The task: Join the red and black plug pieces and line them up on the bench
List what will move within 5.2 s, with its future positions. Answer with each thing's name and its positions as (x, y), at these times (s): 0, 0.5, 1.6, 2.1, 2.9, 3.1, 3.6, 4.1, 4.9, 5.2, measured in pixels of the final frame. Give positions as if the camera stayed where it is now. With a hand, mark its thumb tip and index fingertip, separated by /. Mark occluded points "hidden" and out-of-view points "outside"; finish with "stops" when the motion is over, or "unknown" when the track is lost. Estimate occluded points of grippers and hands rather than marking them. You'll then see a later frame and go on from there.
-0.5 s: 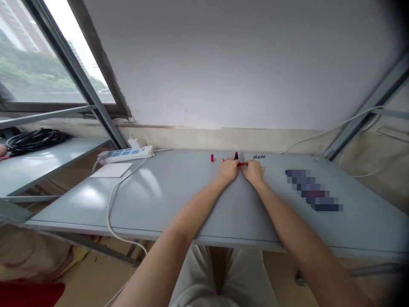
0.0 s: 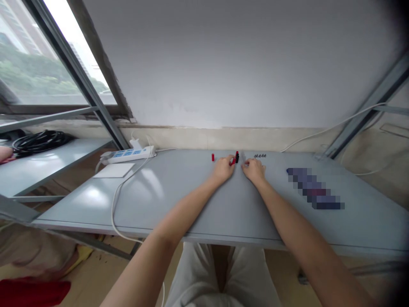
left hand: (234, 165)/(235, 158) (225, 164)/(225, 164) (227, 165)/(226, 166) (224, 164)/(224, 166) (223, 164)/(224, 166) (223, 165)/(225, 167) (223, 165)/(225, 166) (222, 163)/(225, 167) (227, 166)/(227, 167) (222, 166)/(223, 169)
right hand: (243, 165)/(245, 164) (243, 165)/(243, 165) (241, 167)/(240, 166) (241, 166)/(240, 165) (240, 166)/(238, 165) (239, 166)/(238, 165) (242, 165)/(240, 164) (240, 166)/(239, 165) (235, 167)/(232, 166) (236, 168)/(235, 166)

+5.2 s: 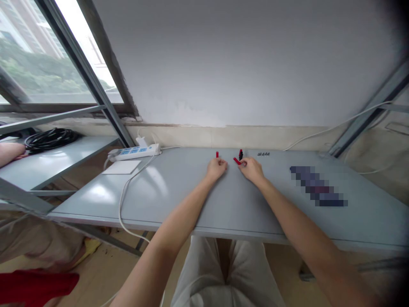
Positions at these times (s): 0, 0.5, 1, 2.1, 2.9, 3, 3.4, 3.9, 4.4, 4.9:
red plug piece: (237, 161) (225, 155) stops
black plug piece: (241, 157) (241, 157) (241, 157) hidden (235, 163) (234, 163) (231, 162) (232, 163) (234, 163) (236, 164)
left hand: (226, 163)/(227, 166) (210, 165)/(212, 166) (212, 165)/(213, 167) (241, 163)/(242, 150) (232, 164)/(232, 162) (231, 164)/(231, 163) (228, 163)/(227, 163) (229, 164)/(229, 163) (231, 164)/(231, 163) (234, 166)/(234, 165)
right hand: (239, 166)/(239, 164) (224, 160)/(224, 161) (222, 160)/(222, 161) (246, 168)/(245, 164) (242, 166)/(242, 161) (242, 166)/(242, 162) (248, 160)/(247, 160) (247, 158)/(248, 160) (248, 157)/(249, 160) (241, 161)/(243, 163)

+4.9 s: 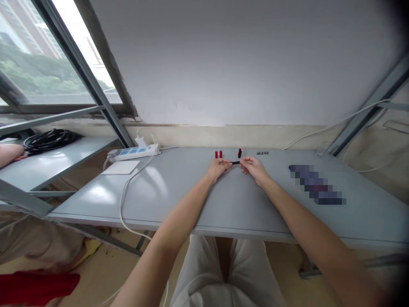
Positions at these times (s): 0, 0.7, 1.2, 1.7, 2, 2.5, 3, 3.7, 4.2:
black plug piece: (235, 163) (236, 161) (232, 154) (226, 154) stops
black plug piece: (240, 154) (240, 154) (240, 154) (240, 154) (240, 154) (240, 154) (240, 153) (236, 158) (236, 164)
left hand: (233, 165)/(233, 164) (233, 159)/(234, 160) (211, 155)/(216, 154) (211, 157)/(216, 155) (212, 157)/(216, 155) (218, 155)/(223, 157) (241, 163)/(239, 148) (235, 160)/(237, 159) (232, 163)/(232, 164)
right hand: (240, 160)/(242, 162) (240, 164)/(237, 162) (232, 160)/(233, 160) (226, 159)/(226, 159) (224, 159)/(225, 159) (236, 161)/(235, 161) (247, 162)/(246, 159) (242, 163)/(241, 159) (246, 162)/(244, 160)

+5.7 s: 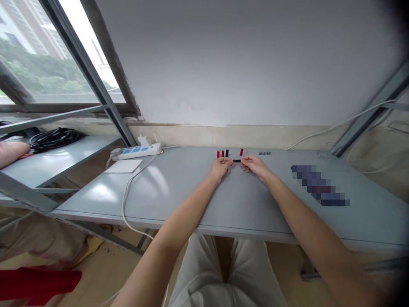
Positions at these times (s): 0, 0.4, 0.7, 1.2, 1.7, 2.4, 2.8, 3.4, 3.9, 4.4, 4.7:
black plug piece: (236, 160) (236, 162) (236, 163) (237, 157) (232, 153) stops
red plug piece: (242, 152) (242, 152) (242, 152) (242, 152) (242, 152) (242, 152) (242, 152) (242, 152) (236, 162) stops
left hand: (233, 161)/(233, 162) (233, 162)/(233, 162) (234, 162)/(233, 162) (222, 156)/(224, 158) (223, 157)/(225, 159) (236, 167)/(237, 170) (236, 165)/(237, 168) (235, 165)/(236, 167) (235, 166)/(237, 160) (230, 164)/(233, 162) (233, 162)/(235, 160)
right hand: (241, 160)/(241, 162) (241, 165)/(237, 163) (240, 166)/(237, 164) (239, 163)/(239, 161) (233, 160)/(232, 159) (249, 157)/(251, 157) (242, 156)/(247, 154) (241, 156)/(243, 156) (236, 168)/(237, 168) (247, 165)/(245, 163) (249, 165)/(246, 163)

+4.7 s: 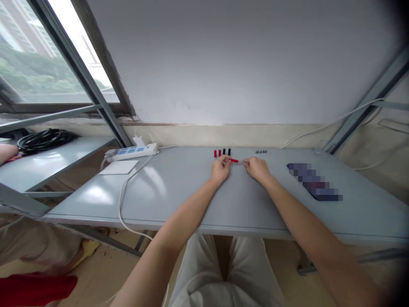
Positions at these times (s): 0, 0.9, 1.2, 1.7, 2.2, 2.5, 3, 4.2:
left hand: (230, 161)/(232, 159) (232, 159)/(232, 159) (233, 161)/(233, 160) (232, 162)/(232, 160) (233, 163)/(233, 162) (232, 161)/(232, 160) (224, 156)/(226, 159) (228, 163)/(228, 167)
right hand: (245, 164)/(243, 162) (245, 163)/(243, 162) (245, 163)/(243, 163) (246, 163)/(243, 163) (240, 163)/(237, 160) (239, 164)/(239, 163) (235, 158)/(235, 158) (242, 162)/(241, 164)

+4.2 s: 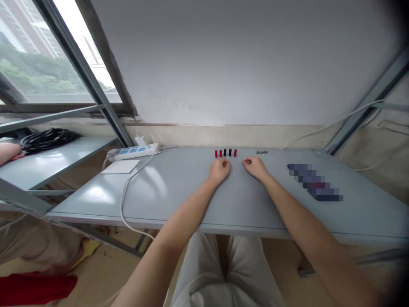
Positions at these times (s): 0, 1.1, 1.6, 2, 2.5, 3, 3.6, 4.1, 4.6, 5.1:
red plug piece: (235, 153) (235, 153) (235, 153) (235, 154) (237, 153) (234, 160) (233, 159) (233, 160) (235, 164) (239, 166)
left hand: (229, 163)/(229, 167) (230, 164)/(230, 168) (224, 158)/(225, 163) (225, 159)/(226, 163) (226, 159)/(228, 163) (229, 160)/(231, 159) (229, 160)/(230, 157) (228, 160)/(229, 158) (231, 163)/(233, 162) (237, 166)/(237, 166)
right hand: (243, 162)/(242, 164) (243, 162)/(242, 163) (240, 161)/(241, 159) (233, 159)/(235, 157) (235, 158)/(236, 159) (237, 164)/(237, 164) (238, 160)/(239, 161) (238, 162)/(237, 163) (237, 164)/(236, 165) (235, 170)/(237, 171)

